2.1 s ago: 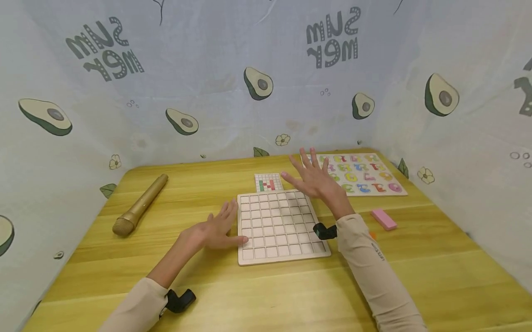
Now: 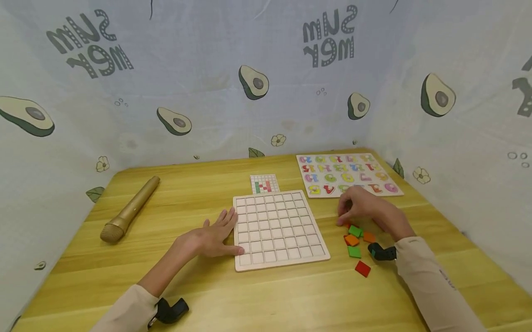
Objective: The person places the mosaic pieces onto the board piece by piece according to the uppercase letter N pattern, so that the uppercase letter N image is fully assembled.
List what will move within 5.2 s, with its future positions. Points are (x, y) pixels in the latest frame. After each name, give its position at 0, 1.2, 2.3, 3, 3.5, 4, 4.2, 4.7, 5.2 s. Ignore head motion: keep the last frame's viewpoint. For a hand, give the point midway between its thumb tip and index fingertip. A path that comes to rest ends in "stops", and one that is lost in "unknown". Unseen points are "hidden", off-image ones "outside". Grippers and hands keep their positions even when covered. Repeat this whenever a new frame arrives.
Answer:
orange square tile: (346, 224) (335, 219) (299, 212) (282, 208) (282, 213) stops
right hand: (349, 222) (343, 220) (307, 208) (290, 205) (290, 211) (291, 213) (295, 210) (326, 217) (352, 241)

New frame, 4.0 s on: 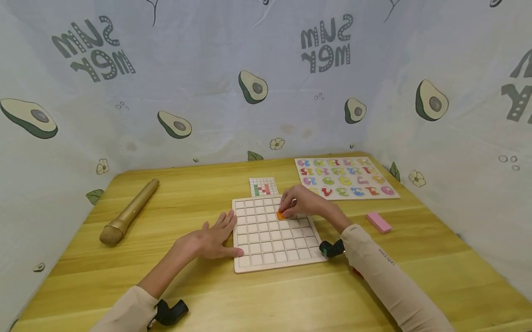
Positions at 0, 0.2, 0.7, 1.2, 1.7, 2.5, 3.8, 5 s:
orange square tile: (349, 241) (349, 241) (349, 241) (349, 241) (344, 233) (327, 225) (322, 219) (284, 223)
red square tile: (359, 270) (359, 270) (359, 270) (361, 273) (346, 255) (324, 236) stops
green square tile: (352, 254) (352, 254) (352, 254) (352, 254) (345, 242) (333, 233) stops
green square tile: (353, 233) (353, 233) (353, 233) (353, 233) (349, 229) (327, 213) stops
right hand: (290, 215) (294, 212) (324, 218) (349, 242) (340, 231) (332, 217) (330, 219) (293, 221)

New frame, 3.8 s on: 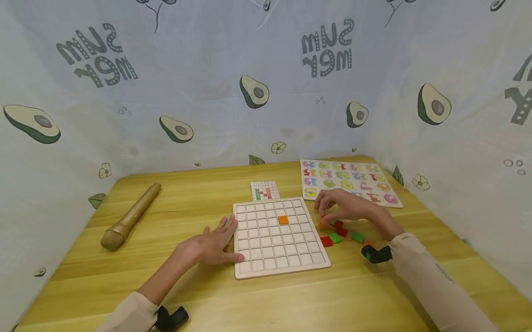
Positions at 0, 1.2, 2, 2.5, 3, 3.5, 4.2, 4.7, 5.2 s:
orange square tile: (323, 223) (285, 228) stops
orange square tile: (369, 243) (369, 243) (369, 243) (369, 243) (369, 243) (369, 247) (345, 229) (338, 222) (336, 223)
green square tile: (357, 237) (357, 237) (357, 237) (357, 237) (357, 237) (357, 237) (336, 224) (327, 218) (327, 218)
right hand: (332, 223) (294, 225) (294, 228) (302, 217) (345, 229) (367, 238) (352, 227) (345, 222) (345, 222)

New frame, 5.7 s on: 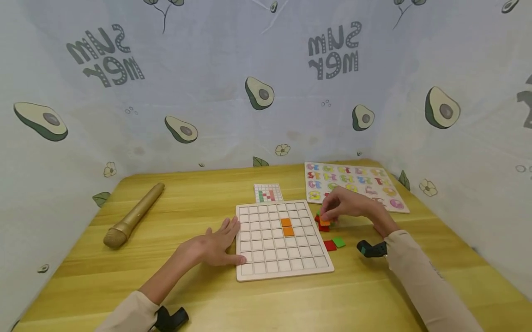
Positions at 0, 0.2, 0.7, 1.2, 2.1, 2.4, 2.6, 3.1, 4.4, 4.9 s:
orange square tile: (324, 222) (313, 224) (297, 233) (292, 240) stops
red square tile: (324, 229) (324, 229) (324, 229) (324, 229) (324, 229) (324, 229) (324, 229) (323, 222) (304, 237) (297, 242)
right hand: (334, 219) (322, 221) (306, 230) (301, 237) (330, 225) (332, 225) (334, 225) (335, 224) (316, 235) (311, 240)

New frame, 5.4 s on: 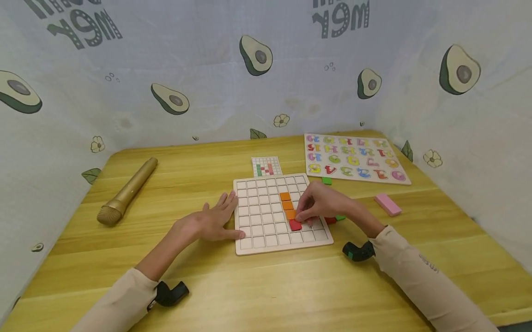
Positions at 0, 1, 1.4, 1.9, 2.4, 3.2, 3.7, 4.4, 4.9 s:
red square tile: (318, 191) (318, 191) (318, 191) (318, 191) (318, 191) (318, 191) (319, 191) (315, 193) (296, 204)
right hand: (307, 220) (308, 216) (306, 216) (323, 202) (330, 196) (330, 192) (331, 194) (327, 191) (308, 200)

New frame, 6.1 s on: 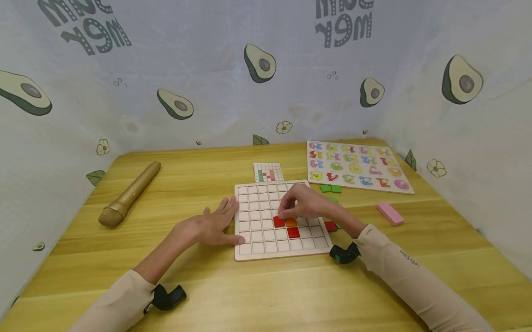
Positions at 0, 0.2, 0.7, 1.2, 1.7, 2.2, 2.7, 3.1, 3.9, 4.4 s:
red square tile: (331, 226) (331, 226) (331, 226) (331, 226) (331, 226) (331, 226) (330, 225) (330, 225) (319, 213) (292, 212)
right hand: (290, 218) (290, 220) (290, 222) (300, 217) (328, 222) (341, 224) (342, 226) (344, 227) (330, 213) (304, 209)

